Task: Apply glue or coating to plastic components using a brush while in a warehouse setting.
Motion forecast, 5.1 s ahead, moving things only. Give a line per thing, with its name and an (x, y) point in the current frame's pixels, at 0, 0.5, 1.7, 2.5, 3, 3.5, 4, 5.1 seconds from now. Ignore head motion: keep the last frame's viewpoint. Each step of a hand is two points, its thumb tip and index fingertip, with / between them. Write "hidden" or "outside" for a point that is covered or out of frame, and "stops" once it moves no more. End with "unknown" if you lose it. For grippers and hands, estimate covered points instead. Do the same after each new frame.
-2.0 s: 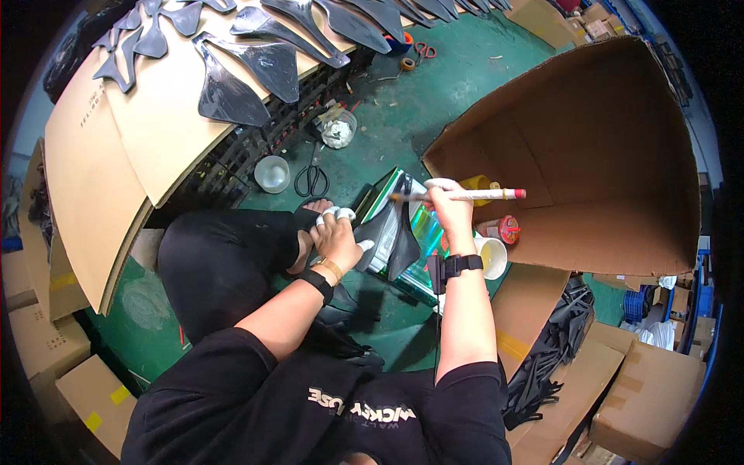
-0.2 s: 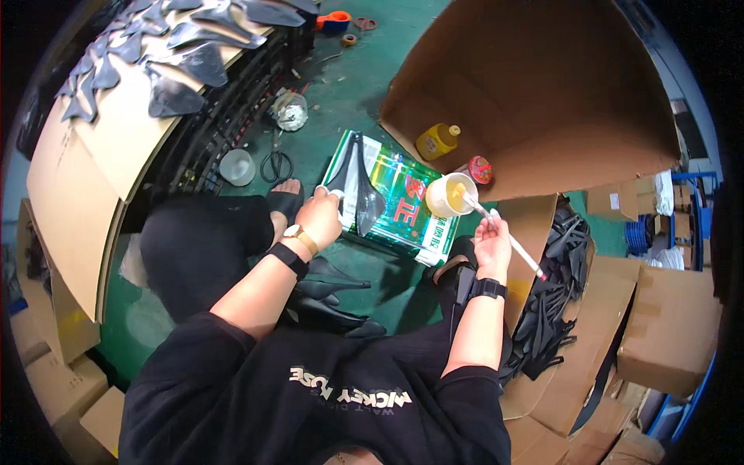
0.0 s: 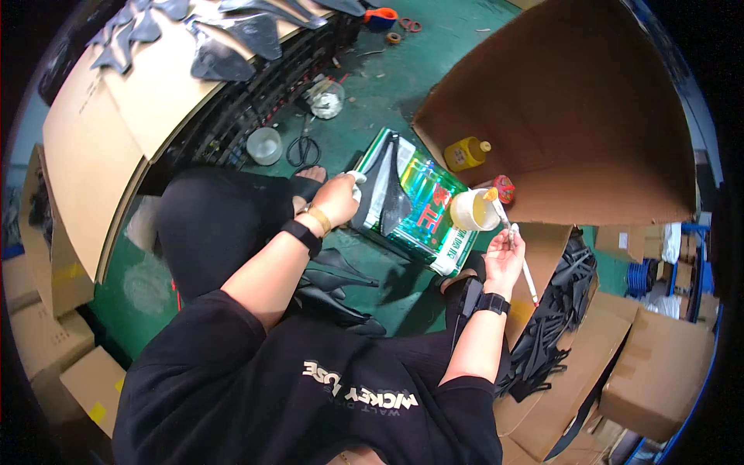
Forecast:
white-handled glue brush with red end: (514, 246) (424, 178) (407, 237) (428, 248) (448, 210) (454, 204) (432, 158) (466, 267)
left hand: (355, 194)/(359, 181) (334, 168)/(327, 153) (330, 168)/(327, 156) (332, 171)/(330, 157) (333, 171)/(330, 158) (332, 174)/(331, 160) (328, 175)/(329, 161) (341, 184)/(334, 172)
right hand: (515, 233)/(511, 228) (400, 166)/(402, 157) (378, 231)/(375, 224) (403, 236)/(399, 227) (426, 199)/(426, 189) (422, 204)/(419, 195) (410, 144)/(412, 134) (438, 249)/(440, 239)

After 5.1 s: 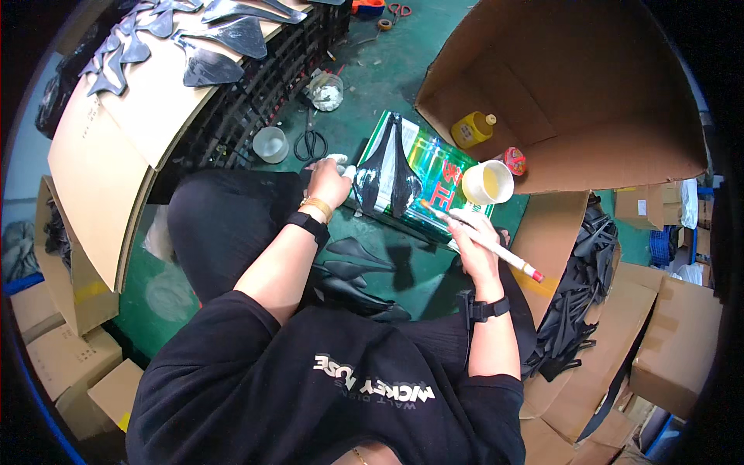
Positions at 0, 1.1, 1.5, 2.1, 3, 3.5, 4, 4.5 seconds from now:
white-handled glue brush with red end: (482, 241) (582, 266) (603, 250) (610, 305) (598, 305) (597, 309) (597, 318) (591, 300)
black tapered plastic piece: (371, 174) (367, 174) (358, 173) (366, 182) (123, 119) (124, 121) (139, 115) (139, 115)
black tapered plastic piece: (403, 180) (403, 180) (396, 179) (420, 184) (151, 77) (157, 78) stops
left hand: (349, 171)/(341, 160) (373, 142)/(367, 128) (383, 119)/(392, 111) (348, 130)/(351, 118) (185, 100)/(183, 107) (177, 101)/(178, 111) (193, 126)/(201, 119) (115, 30)/(117, 15)
right hand: (452, 224)/(453, 215) (533, 237)/(536, 226) (563, 241)/(561, 228) (569, 243)/(567, 227) (584, 234)/(581, 218) (584, 235)/(579, 220) (585, 239)/(581, 223) (578, 235)/(572, 223)

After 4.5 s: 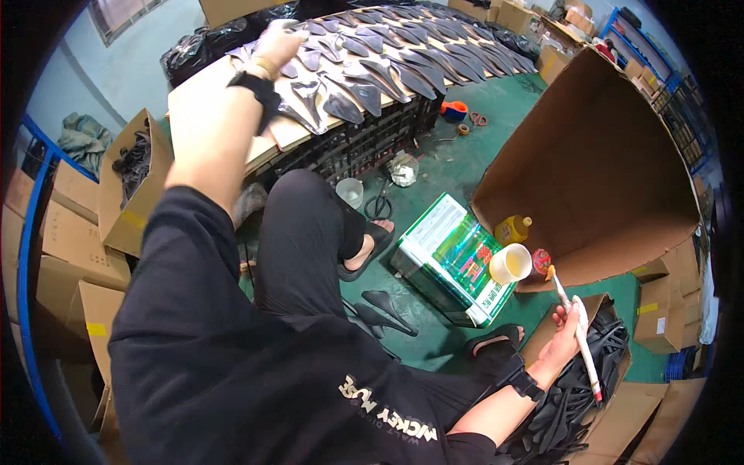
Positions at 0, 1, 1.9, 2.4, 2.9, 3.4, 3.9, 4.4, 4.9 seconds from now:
white-handled glue brush with red end: (578, 332) (567, 230) (505, 294) stops
left hand: (301, 45)/(303, 34) (259, 120)/(277, 112) (441, 228)/(448, 221) (437, 228)/(445, 224) (466, 201)/(482, 221) (456, 199)/(494, 223) (461, 231)/(483, 228) (440, 200)/(480, 223) (448, 208)/(494, 232)
right hand: (578, 307)/(575, 299) (565, 221)/(569, 214) (506, 304)/(514, 290) (503, 297)/(515, 297) (543, 302)/(530, 279) (488, 295)/(478, 288) (474, 292)/(458, 285) (458, 295)/(458, 288) (482, 291)/(490, 292)

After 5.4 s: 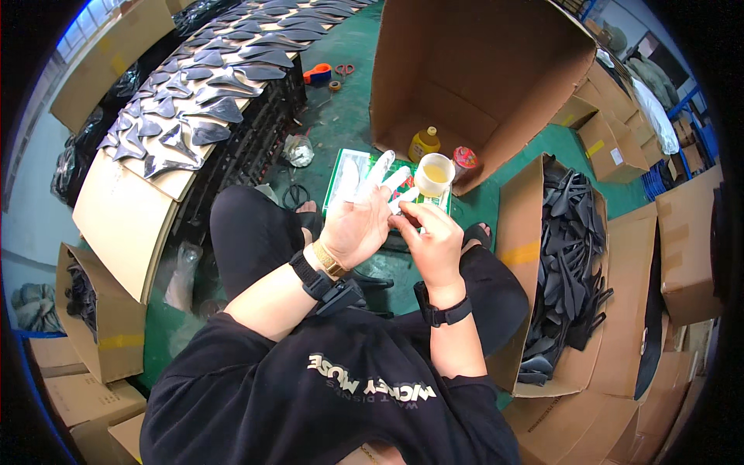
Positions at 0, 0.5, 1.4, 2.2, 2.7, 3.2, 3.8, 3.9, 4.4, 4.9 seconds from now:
wad of white finger tape: hidden hidden (433, 202) (429, 197) (429, 212) (489, 193) (421, 208) (434, 199) (490, 203) (447, 207)
left hand: (356, 166)/(399, 155) (352, 173)/(406, 169) (391, 172)/(439, 180) (388, 179)/(437, 190) (395, 183)/(442, 202) (402, 185)/(445, 215) (418, 188)/(457, 219) (428, 181)/(465, 214) (310, 129)/(314, 126) (183, 153)/(174, 144)
right hand: (403, 217)/(407, 205) (410, 216)/(412, 213) (433, 216)/(438, 209) (440, 208)/(444, 206) (427, 222)/(432, 216) (488, 203)/(491, 203) (422, 218)/(427, 210) (436, 204)/(442, 201) (492, 208)/(497, 210) (447, 211)/(449, 210)

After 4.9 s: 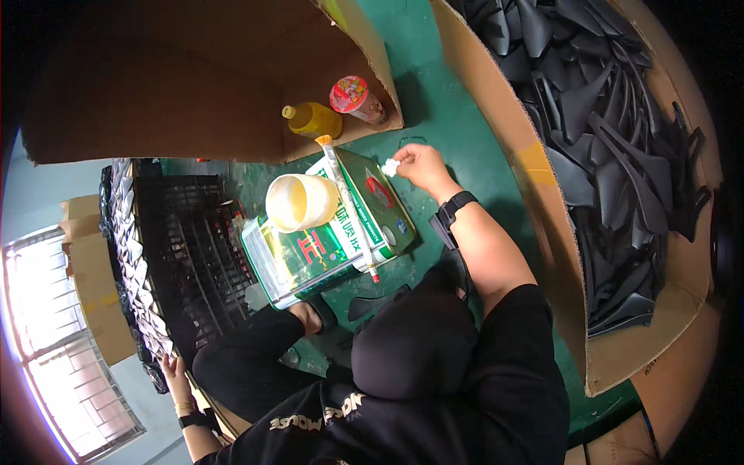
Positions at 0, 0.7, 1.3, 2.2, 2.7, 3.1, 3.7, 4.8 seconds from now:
wad of white finger tape: (391, 167) (396, 236) hidden hidden hidden hidden hidden hidden
left hand: (176, 358)/(170, 352) (167, 354)/(176, 346) (170, 350)/(180, 342) (173, 365)/(195, 351) (158, 329)/(168, 308) (195, 312)/(224, 292) (291, 368)/(305, 355) (290, 378)/(301, 366)
right hand: (394, 173)/(397, 166) (403, 235)/(400, 230) (389, 235)/(394, 219) (426, 226)/(418, 197) (609, 440)/(594, 439) unknown

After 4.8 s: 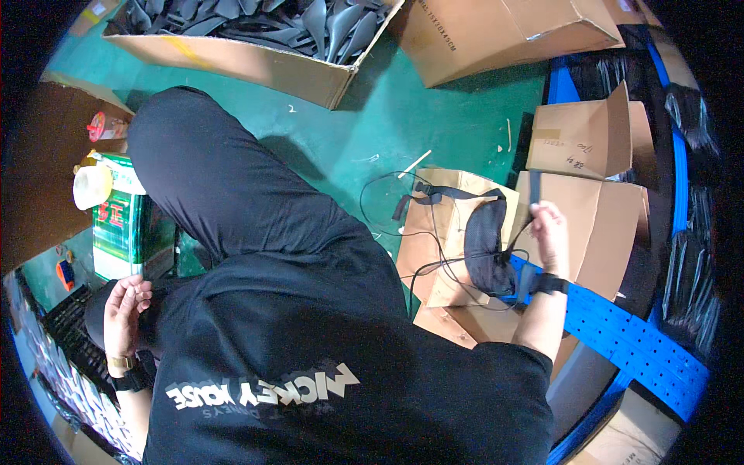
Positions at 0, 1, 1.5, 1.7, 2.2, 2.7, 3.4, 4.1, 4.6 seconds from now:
black waist bag with straps: (488, 250) (462, 265) (439, 228) (433, 217) (420, 199) (471, 227) (253, 366) (127, 401) (127, 323)
right hand: (535, 207)/(535, 210) (457, 225)/(458, 227) (427, 261)/(425, 264) (432, 235)/(433, 233) (442, 187)/(455, 172) (456, 164)/(457, 168) (377, 263)/(408, 272) (173, 229)/(190, 241) (169, 274)/(188, 279)

